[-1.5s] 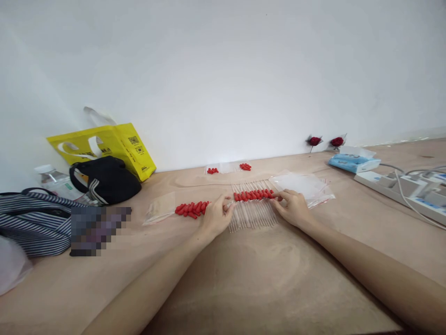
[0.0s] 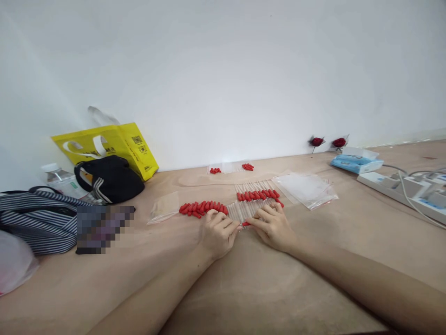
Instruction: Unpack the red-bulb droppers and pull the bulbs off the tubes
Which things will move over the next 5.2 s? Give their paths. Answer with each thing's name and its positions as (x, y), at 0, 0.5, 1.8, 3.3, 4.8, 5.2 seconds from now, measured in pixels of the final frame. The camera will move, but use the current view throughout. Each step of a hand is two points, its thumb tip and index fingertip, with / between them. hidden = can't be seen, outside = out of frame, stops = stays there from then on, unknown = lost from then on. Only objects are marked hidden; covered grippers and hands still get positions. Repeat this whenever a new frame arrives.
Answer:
red rubber bulb: (246, 224) (249, 228) (267, 209) (277, 195) hidden hidden
clear dropper tube: (238, 226) (241, 229) (231, 219) (233, 215) hidden hidden
left hand: (240, 226)/(240, 228) (243, 228)/(240, 231) (227, 219)/(228, 222) (243, 240)/(238, 206) (240, 226)/(245, 224) (241, 228)/(245, 227)
right hand: (252, 223)/(246, 221) (256, 227)/(252, 229) (273, 210)/(270, 208) (273, 195)/(277, 196) (253, 230)/(250, 220) (252, 228)/(249, 226)

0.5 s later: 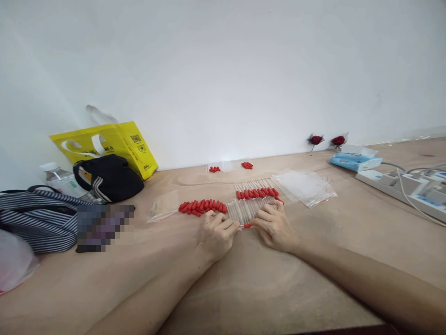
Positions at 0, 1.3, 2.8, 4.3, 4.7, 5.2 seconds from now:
red rubber bulb: (247, 226) (266, 207) (276, 193) hidden hidden hidden
clear dropper tube: (240, 227) (230, 217) (232, 213) hidden hidden hidden
red rubber bulb: hidden hidden hidden (250, 224) (247, 226) (266, 210)
clear dropper tube: hidden hidden hidden (239, 225) (240, 227) (224, 214)
left hand: (241, 226)/(239, 229) (226, 218)/(226, 220) (242, 238)/(237, 205) (238, 224)/(244, 222) (240, 226)/(244, 225) (222, 217)/(226, 217)
right hand: (255, 225)/(251, 227) (272, 208)/(268, 206) (272, 193)/(276, 194) (251, 227)/(249, 218) (250, 226)/(248, 224) (267, 210)/(265, 211)

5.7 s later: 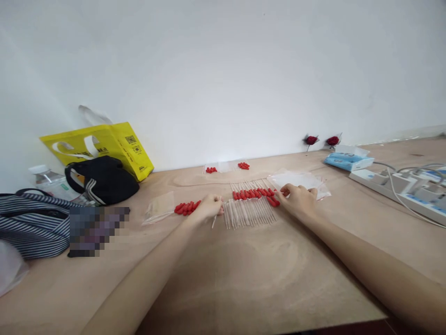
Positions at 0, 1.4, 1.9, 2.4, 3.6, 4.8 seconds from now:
red rubber bulb: hidden (263, 190) (244, 221) (244, 224) (283, 191) hidden
clear dropper tube: hidden (257, 184) (236, 222) (237, 226) (236, 195) hidden
left hand: (221, 202)/(226, 205) (222, 213)/(226, 210) (237, 223)/(238, 221) (237, 224)/(237, 226) (237, 203)/(239, 200) (233, 230)/(228, 208)
right hand: (277, 191)/(282, 195) (264, 187)/(265, 191) (249, 222)/(248, 222) (246, 225)/(246, 224) (278, 191)/(279, 193) (269, 188)/(276, 192)

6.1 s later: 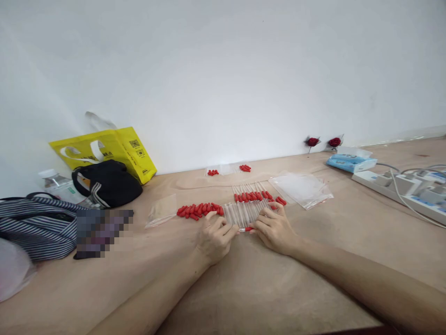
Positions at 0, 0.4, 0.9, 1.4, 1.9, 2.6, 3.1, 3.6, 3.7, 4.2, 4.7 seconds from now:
red rubber bulb: (249, 228) (262, 219) (281, 189) (283, 192) hidden hidden hidden hidden hidden hidden hidden
clear dropper tube: (240, 230) (225, 222) (227, 198) (232, 202) hidden hidden hidden hidden hidden hidden hidden
red rubber bulb: hidden hidden hidden hidden (267, 194) (261, 208) (248, 227) (249, 229) (249, 230) (272, 188) (273, 188)
clear dropper tube: hidden hidden hidden hidden (262, 187) (243, 207) (242, 229) (241, 230) (239, 229) (232, 206) (239, 197)
left hand: (237, 229)/(237, 231) (223, 225)/(226, 227) (227, 201)/(229, 204) (235, 208)/(236, 200) (231, 206)/(231, 201) (225, 218)/(226, 208) (243, 229)/(245, 228) (242, 228)/(242, 230) (242, 228)/(242, 230) (231, 207)/(236, 207) (247, 204)/(247, 200)
right hand: (251, 228)/(253, 229) (263, 219)/(262, 222) (278, 189)/(282, 192) (277, 191)/(281, 198) (267, 190)/(271, 194) (259, 208)/(261, 211) (250, 228)/(252, 228) (255, 227)/(252, 229) (255, 227)/(251, 229) (272, 190)/(271, 189) (268, 190)/(271, 193)

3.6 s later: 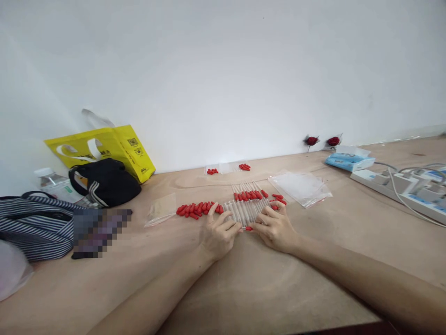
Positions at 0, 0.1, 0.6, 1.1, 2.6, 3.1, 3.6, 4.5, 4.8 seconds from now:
red rubber bulb: (249, 228) (249, 228) (272, 187) (272, 187) hidden hidden hidden hidden hidden
clear dropper tube: (241, 229) (239, 228) (232, 205) (239, 196) hidden hidden hidden hidden hidden
red rubber bulb: hidden hidden hidden hidden (268, 193) (253, 232) (248, 238) (268, 222) (269, 190)
clear dropper tube: hidden hidden hidden hidden (256, 187) (241, 234) (240, 239) (237, 236) (232, 228)
left hand: (242, 227)/(242, 229) (242, 227)/(242, 228) (231, 206)/(236, 206) (247, 203)/(247, 199) (238, 234)/(234, 218) (238, 235)/(241, 229) (239, 236)/(237, 239) (233, 235)/(233, 237) (228, 229)/(233, 228)
right hand: (255, 226)/(252, 228) (255, 226)/(251, 228) (272, 189)/(271, 188) (267, 189)/(271, 192) (268, 194)/(270, 197) (252, 235)/(256, 235) (253, 239)/(253, 240) (274, 223)/(269, 221) (268, 192)/(271, 194)

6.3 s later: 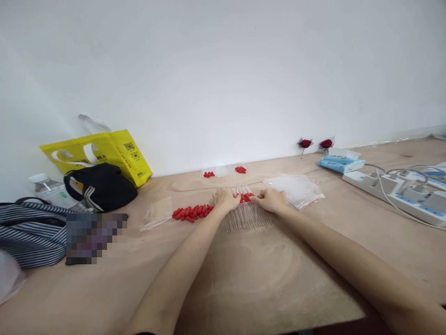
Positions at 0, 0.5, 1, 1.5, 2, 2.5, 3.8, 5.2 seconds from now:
red rubber bulb: (236, 196) (222, 213) (220, 221) (228, 229) (232, 237) (213, 230) (176, 210) hidden
clear dropper tube: (233, 189) (238, 201) (240, 213) (244, 226) (242, 237) (264, 212) (265, 210) (262, 216)
left hand: (241, 197)/(236, 202) (219, 216)/(218, 218) (218, 225)/(217, 226) (225, 232)/(223, 232) (234, 239)/(233, 240) (212, 230)/(215, 228) (182, 208)/(182, 207) (231, 194)/(235, 192)
right hand: (251, 197)/(259, 205) (254, 201)/(260, 206) (258, 206)/(261, 209) (250, 230)/(248, 224) (249, 237)/(247, 237) (270, 215)/(267, 216) (264, 209)/(269, 213) (259, 237)/(270, 221)

